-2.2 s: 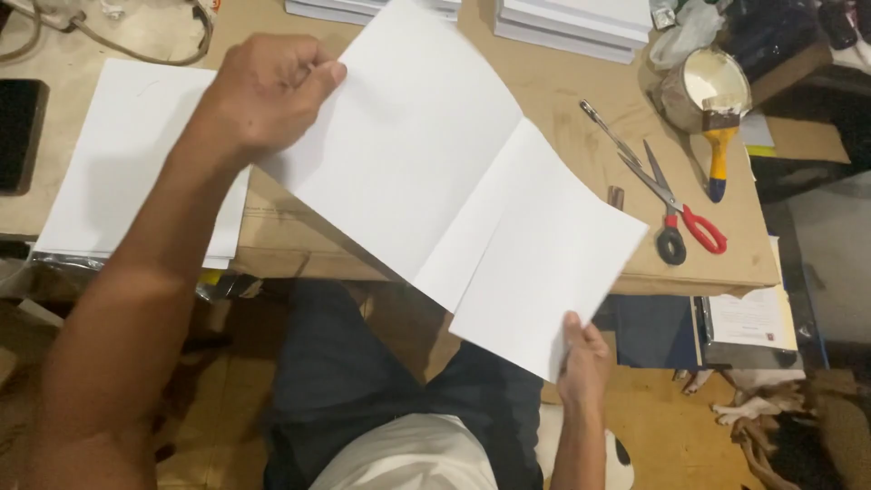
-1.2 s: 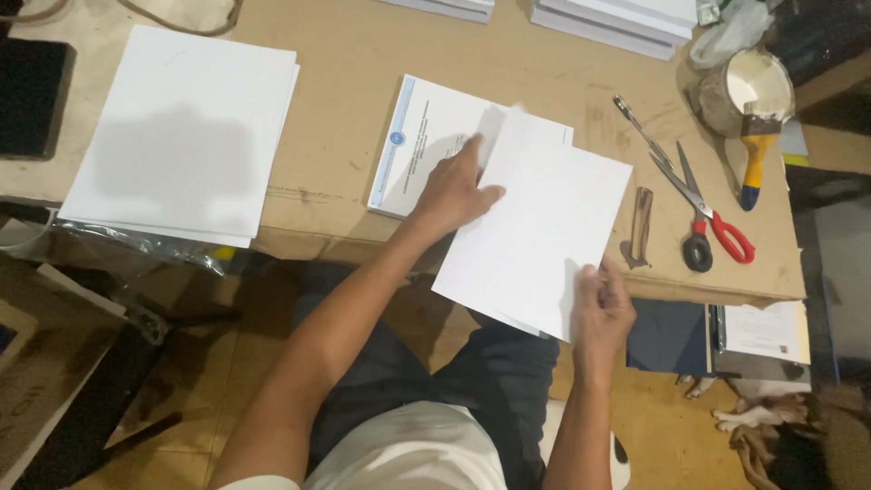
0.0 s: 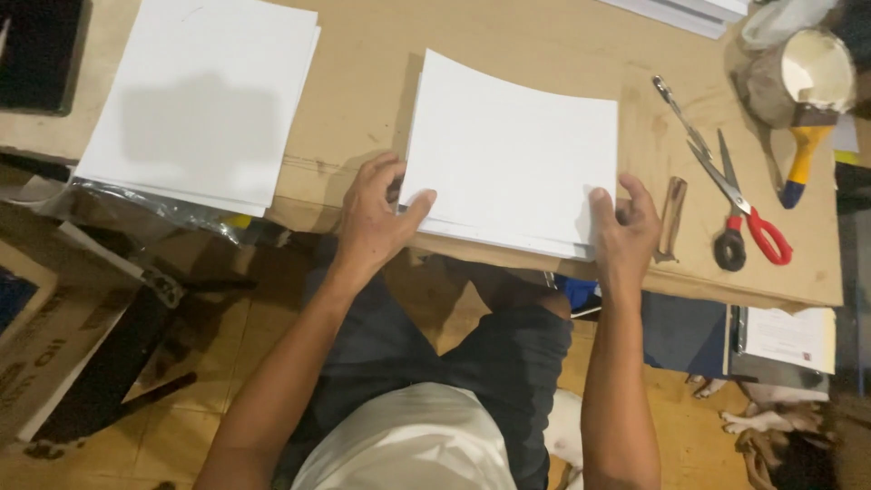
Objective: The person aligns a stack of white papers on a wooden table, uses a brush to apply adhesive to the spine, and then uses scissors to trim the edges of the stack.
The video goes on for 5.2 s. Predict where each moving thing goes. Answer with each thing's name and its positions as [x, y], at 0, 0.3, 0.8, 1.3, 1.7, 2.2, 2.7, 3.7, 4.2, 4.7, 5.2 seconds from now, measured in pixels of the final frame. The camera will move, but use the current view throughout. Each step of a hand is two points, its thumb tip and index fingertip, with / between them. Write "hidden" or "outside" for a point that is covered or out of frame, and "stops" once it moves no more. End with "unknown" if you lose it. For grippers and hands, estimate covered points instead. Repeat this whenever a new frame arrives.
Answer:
left hand: [432, 193]/[412, 176] [386, 210]/[389, 188] [388, 221]/[395, 199] [392, 220]/[397, 195] [385, 221]/[393, 191] [392, 212]/[399, 186] [389, 212]/[398, 184] [387, 209]/[395, 182] [388, 232]/[389, 205] [387, 230]/[391, 205] [396, 215]/[395, 195]
right hand: [597, 192]/[623, 177] [627, 220]/[634, 205] [620, 259]/[628, 235] [613, 253]/[626, 225] [609, 255]/[621, 230] [613, 251]/[622, 224] [609, 251]/[617, 225] [617, 257]/[627, 234] [609, 262]/[621, 244] [609, 264]/[621, 246] [599, 257]/[625, 238]

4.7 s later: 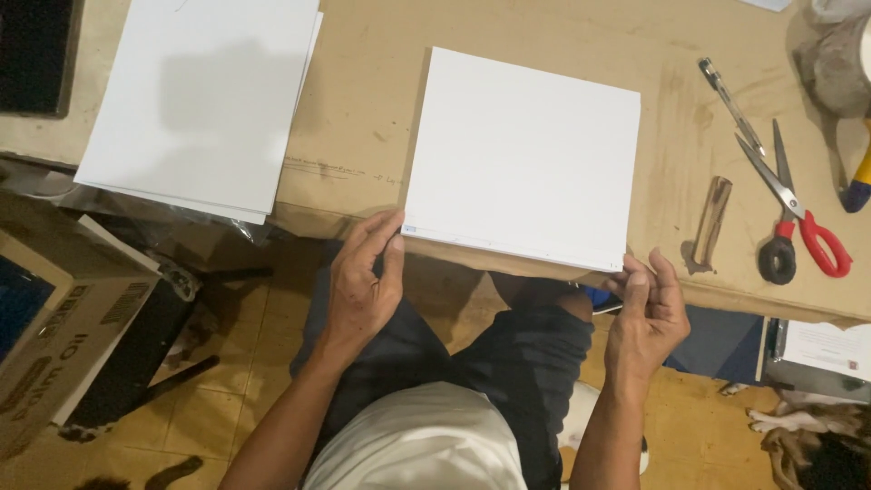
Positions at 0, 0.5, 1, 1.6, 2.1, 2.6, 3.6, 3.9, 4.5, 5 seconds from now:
left hand: [397, 241]/[402, 213] [407, 225]/[406, 201] [408, 224]/[405, 200] [407, 241]/[404, 216] [405, 240]/[401, 216] [404, 238]/[398, 220] [408, 222]/[403, 200] [407, 221]/[402, 199] [408, 225]/[400, 205] [403, 238]/[400, 215]
right hand: [640, 275]/[655, 256] [629, 266]/[661, 247] [627, 267]/[656, 247] [626, 274]/[657, 258] [625, 271]/[654, 258] [617, 282]/[645, 271] [620, 263]/[651, 250] [626, 265]/[653, 251] [634, 271]/[656, 256] [621, 274]/[651, 264]

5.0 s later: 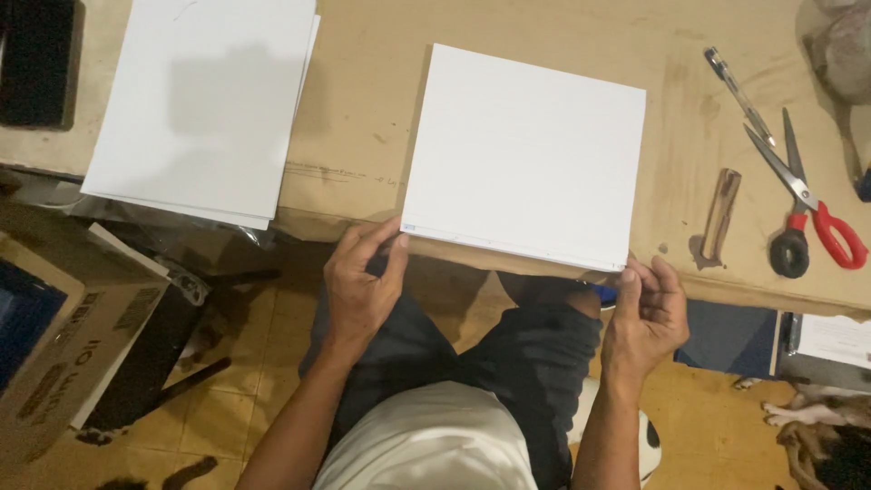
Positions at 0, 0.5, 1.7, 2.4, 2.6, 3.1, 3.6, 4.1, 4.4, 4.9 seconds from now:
glue brush with yellow and blue handle: [866, 184] [866, 184] [866, 184] [866, 184] [866, 184] [866, 184] outside outside outside outside
left hand: [404, 240]/[401, 217] [403, 238]/[400, 217] [410, 238]/[403, 217] [410, 227]/[405, 207] [409, 227]/[404, 204] [424, 210]/[419, 186] [528, 209]/[533, 173] [521, 216]/[527, 176] [525, 212]/[532, 172] [524, 209]/[532, 171]
right hand: [626, 272]/[657, 261] [628, 273]/[656, 261] [631, 273]/[658, 260] [629, 263]/[658, 250] [630, 262]/[657, 248] [771, 242]/[781, 230] outside outside outside outside

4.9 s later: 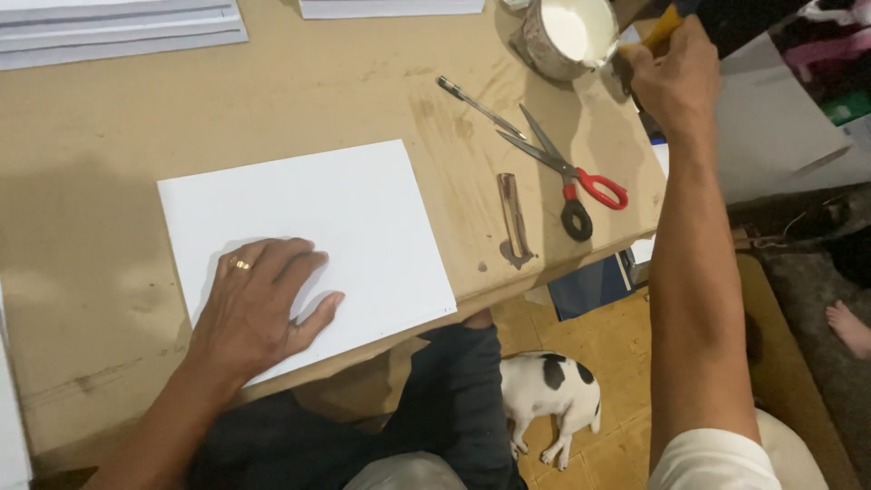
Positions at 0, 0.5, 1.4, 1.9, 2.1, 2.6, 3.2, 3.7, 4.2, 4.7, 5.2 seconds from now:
glue brush with yellow and blue handle: [656, 34] [529, 325] [397, 355] [398, 386] [224, 462] [257, 440] [191, 476] [338, 394] [479, 335] [312, 422] [508, 252]
right hand: [632, 49]/[661, 44] [525, 314]/[533, 305] [383, 356]/[390, 342] [388, 377]/[391, 371] [247, 464]/[239, 441] [267, 432]/[267, 419] [218, 472]/[208, 453] [344, 406]/[341, 398] [459, 334]/[463, 327] [311, 418]/[308, 408] [495, 256]/[499, 253]

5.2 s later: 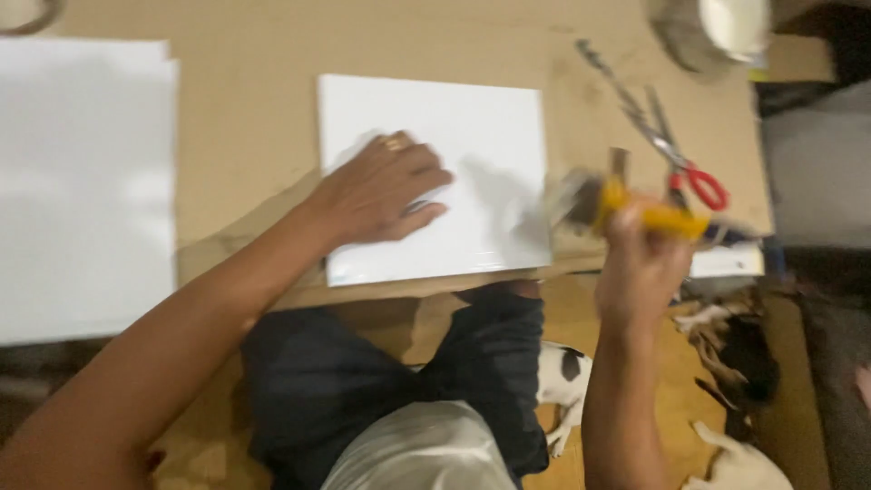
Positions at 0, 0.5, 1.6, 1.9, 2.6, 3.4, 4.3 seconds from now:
white paper sheet: [434, 177] [434, 177] [465, 172] [600, 64] [643, 43] [645, 78] [546, 193]
white paper sheet: hidden hidden [458, 275] [458, 275] [454, 184] [62, 246] [79, 234]
glue brush with yellow and blue handle: [642, 212] [757, 86] [762, 125] stops
left hand: [446, 208]/[445, 187] [436, 193]/[430, 177] [435, 184]/[431, 166] [333, 119]/[299, 54] [387, 174]/[351, 111] outside [403, 252]/[351, 164]
right hand: [628, 214]/[629, 213] [758, 79]/[734, 77] [542, 166]/[537, 161] [622, 162]/[615, 152] [632, 168]/[631, 179] [647, 188]/[644, 186] [695, 219]/[704, 221]

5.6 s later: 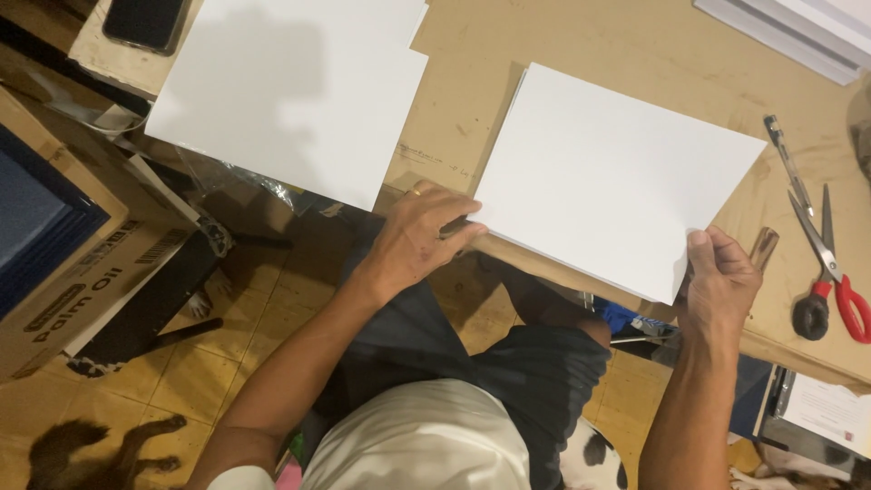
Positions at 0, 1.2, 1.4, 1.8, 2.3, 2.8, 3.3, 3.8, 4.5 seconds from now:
white paper sheet: [608, 181] [582, 179] [584, 182] [589, 181] [593, 167] stops
left hand: [484, 230]/[478, 208] [486, 226]/[484, 219] [485, 227]/[482, 219] [484, 227]/[478, 220] [487, 215]/[484, 212] [615, 272]/[625, 270] [482, 216]/[495, 213] [478, 214]/[490, 207] [556, 216]/[539, 190]
right hand: [697, 233]/[701, 225] [681, 228]/[690, 222] [687, 250]/[696, 242] [659, 297]/[663, 287] [666, 282]/[666, 280] [642, 282]/[650, 269] [643, 272]/[648, 265] [519, 239]/[509, 220] [805, 245]/[812, 231]

